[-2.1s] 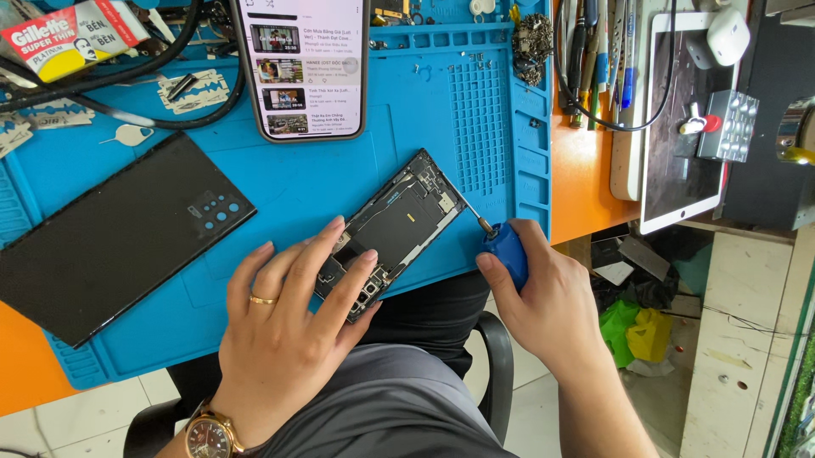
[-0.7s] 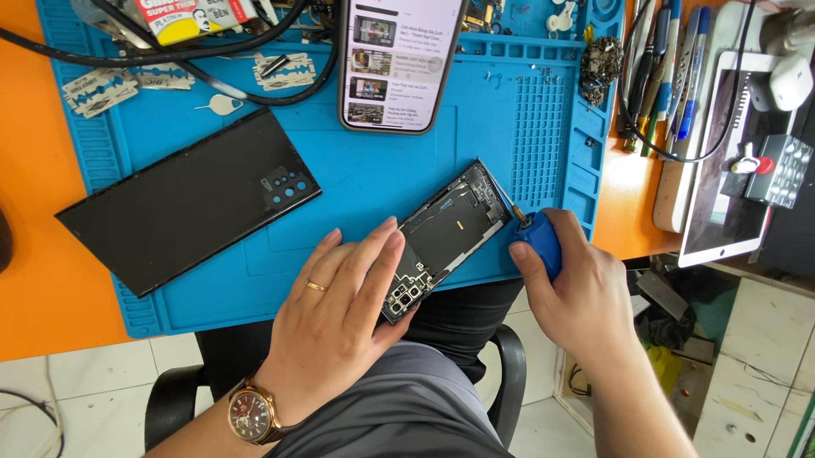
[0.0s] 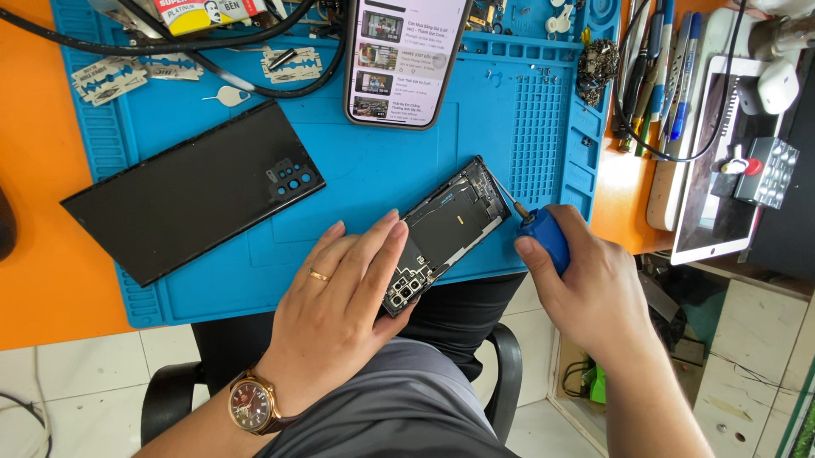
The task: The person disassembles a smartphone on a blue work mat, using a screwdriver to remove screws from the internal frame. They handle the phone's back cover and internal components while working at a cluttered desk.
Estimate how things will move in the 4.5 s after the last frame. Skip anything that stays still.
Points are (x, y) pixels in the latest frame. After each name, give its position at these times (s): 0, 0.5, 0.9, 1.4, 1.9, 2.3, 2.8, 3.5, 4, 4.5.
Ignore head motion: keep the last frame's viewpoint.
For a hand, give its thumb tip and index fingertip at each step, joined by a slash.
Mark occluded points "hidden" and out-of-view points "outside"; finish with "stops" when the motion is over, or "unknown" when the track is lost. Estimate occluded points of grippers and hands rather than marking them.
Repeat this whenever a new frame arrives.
blue-handled electric screwdriver tool: (540, 233) (532, 237) (527, 237) (519, 240) (538, 232) (539, 229) (559, 218) (542, 225) (519, 233) (503, 241)
opened smartphone with exposed internals: (441, 234) (437, 235) (437, 227) (433, 223) (432, 221) (426, 219) stops
left hand: (419, 292)/(403, 230) (414, 295)/(404, 227) (416, 284)/(412, 209) (408, 275)/(405, 202) (406, 274)/(404, 204) (394, 287)/(348, 214) (398, 286)/(348, 213) (396, 281)/(346, 216) stops
right hand: (523, 241)/(543, 225) (512, 248)/(537, 223) (507, 248)/(532, 223) (498, 249)/(523, 228) (515, 244)/(546, 222) (518, 245)/(554, 236) (533, 237)/(577, 227) (517, 245)/(553, 223) (494, 252)/(532, 235) (477, 260)/(508, 236)

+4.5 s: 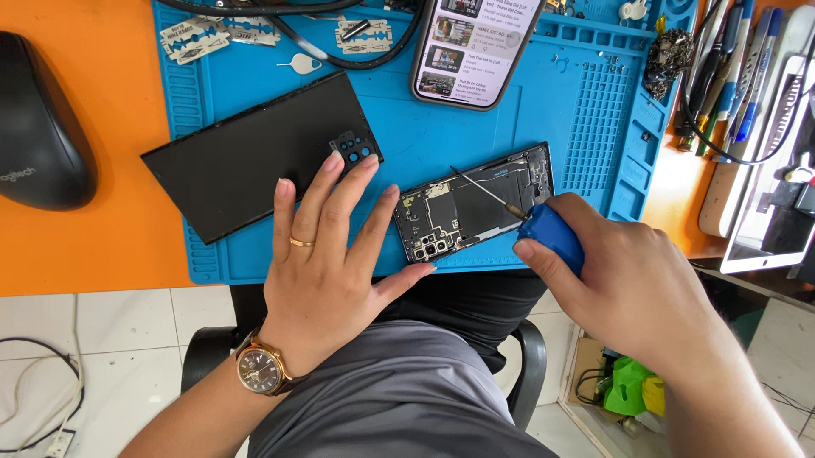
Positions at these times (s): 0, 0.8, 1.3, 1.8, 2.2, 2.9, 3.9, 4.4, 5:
blue-handled electric screwdriver tool: (549, 233) (532, 242) (516, 244) (495, 248) (489, 257) (479, 283) (466, 299) stops
left hand: (437, 263)/(394, 192) (436, 264)/(392, 193) (438, 265)/(386, 191) (439, 264)/(384, 203) (438, 266)/(384, 205) (436, 270)/(384, 214) (438, 277)/(382, 207) (438, 277)/(383, 208) (439, 274)/(380, 192)
right hand: (522, 250)/(553, 230) (507, 256)/(535, 232) (491, 261)/(512, 233) (471, 264)/(494, 233) (464, 274)/(486, 243) (458, 300)/(482, 262) (451, 310)/(463, 268) stops

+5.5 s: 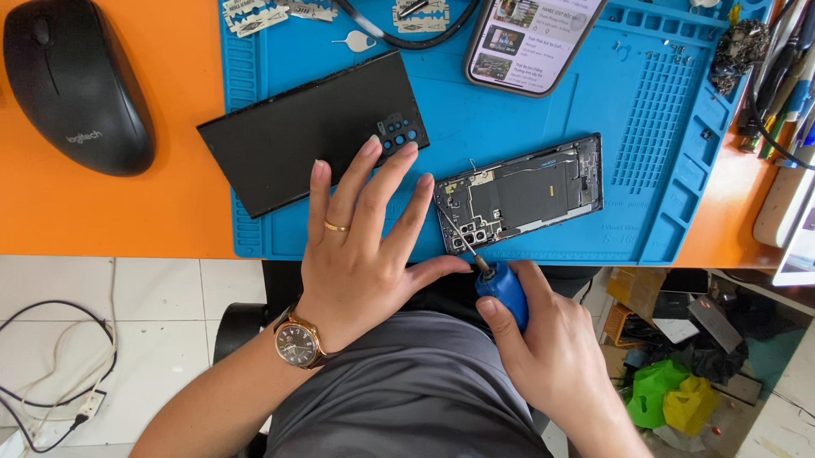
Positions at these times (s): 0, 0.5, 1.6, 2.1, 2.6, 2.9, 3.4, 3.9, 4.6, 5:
blue-handled electric screwdriver tool: (499, 289) (519, 290) (644, 268) (629, 255) (628, 253) (632, 252) (606, 304) (506, 354) (484, 428) (475, 431)
left hand: (481, 265)/(434, 180) (478, 264)/(432, 176) (490, 153)/(455, 169) (545, 341)/(509, 326) (494, 257)/(504, 189) (492, 251)/(495, 186) (527, 289)/(528, 240) (503, 296)/(510, 332) (462, 390)/(481, 406) (444, 406)/(470, 418)
right hand: (487, 298)/(496, 267) (508, 298)/(512, 277) (638, 274)/(630, 268) (614, 259)/(628, 251) (611, 255)/(632, 260) (617, 254)/(632, 257) (625, 337)/(577, 286) (500, 382)/(461, 312) (503, 444)/(419, 359) (482, 452)/(438, 361)

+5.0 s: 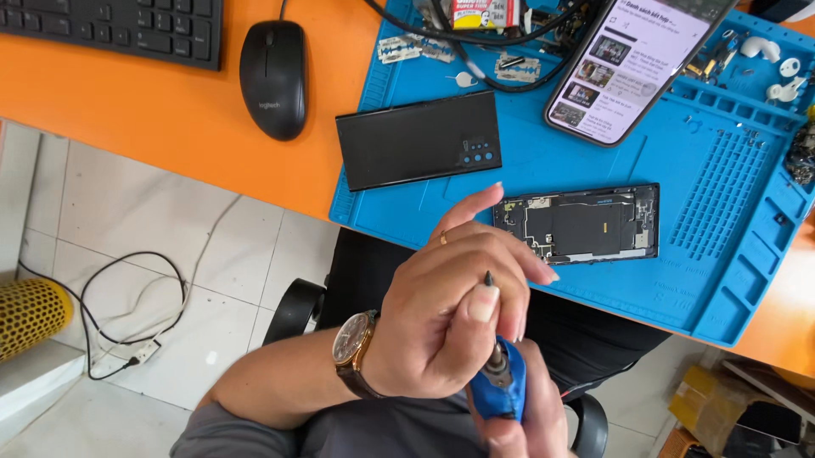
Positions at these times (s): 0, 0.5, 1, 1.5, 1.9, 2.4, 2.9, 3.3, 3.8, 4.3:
blue-handled electric screwdriver tool: (498, 379) (498, 380) (507, 356) (414, 390) (594, 392) (595, 342) (623, 312) (660, 305) (748, 341) (699, 359)
left hand: (486, 286)/(500, 334) (473, 282)/(503, 336) (484, 267)/(506, 314) (184, 159)/(209, 167) (201, 273)/(214, 246) (175, 235)/(220, 265) (490, 259)/(476, 230) (497, 223)/(493, 207) (491, 210)/(480, 215) (529, 241)/(511, 247)
right hand: (498, 415)/(473, 351) (501, 416)/(474, 361) (467, 368)/(514, 305) (403, 410)/(421, 351) (548, 402)/(575, 357) (559, 350)/(579, 316) (582, 329)/(634, 287) (616, 336)/(659, 279) (694, 353)/(752, 313) (666, 352)/(691, 345)

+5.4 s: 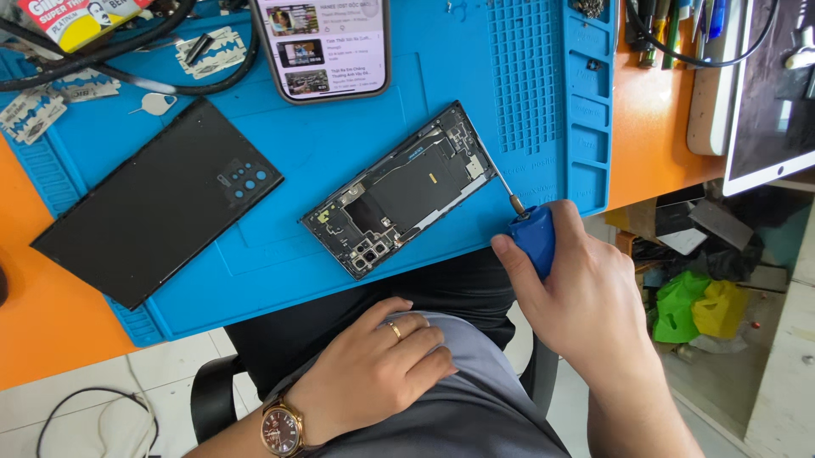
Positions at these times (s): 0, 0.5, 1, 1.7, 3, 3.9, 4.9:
blue-handled electric screwdriver tool: (532, 234) (528, 225) (523, 215) (519, 206) (537, 286) (439, 334) (529, 240)
left hand: (458, 360)/(439, 355) (420, 353)/(403, 350) (440, 298)/(420, 204) (439, 274)/(423, 193) (439, 294)/(428, 226) unknown
right hand: (500, 243)/(544, 239) (497, 229)/(536, 236) (490, 218)/(525, 221) (487, 210)/(521, 212) (507, 316)/(522, 265) (425, 366)/(430, 307) (499, 247)/(540, 240)

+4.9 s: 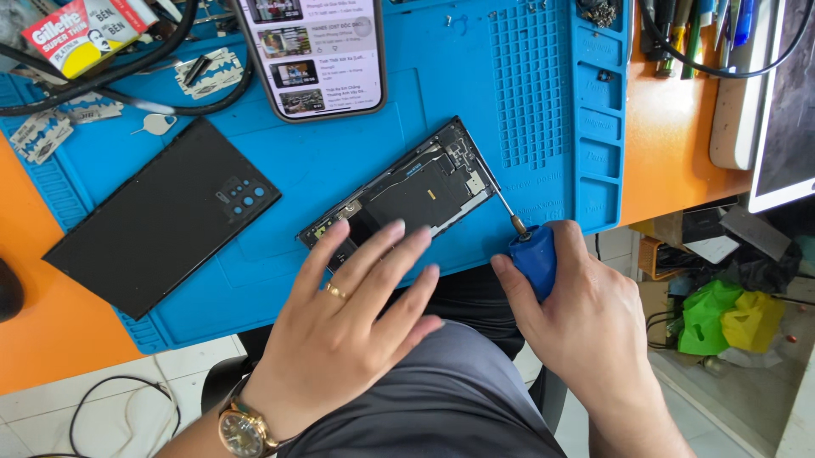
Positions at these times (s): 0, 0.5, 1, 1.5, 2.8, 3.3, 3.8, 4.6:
blue-handled electric screwdriver tool: (532, 256) (530, 250) (530, 247) (529, 243) (517, 219) (552, 253) (546, 271) (550, 272)
left hand: (447, 319)/(435, 275) (441, 288)/(435, 215) (439, 280)/(434, 212) (439, 282)/(434, 213) (435, 279)/(432, 212) (439, 278)/(432, 215) (487, 268)/(474, 160) (482, 262)/(474, 160)
right hand: (500, 263)/(545, 255) (498, 256)/(542, 246) (497, 253)/(542, 242) (495, 251)/(541, 238) (480, 228)/(531, 218) (514, 262)/(559, 238) (513, 280)/(559, 256) (518, 280)/(557, 254)

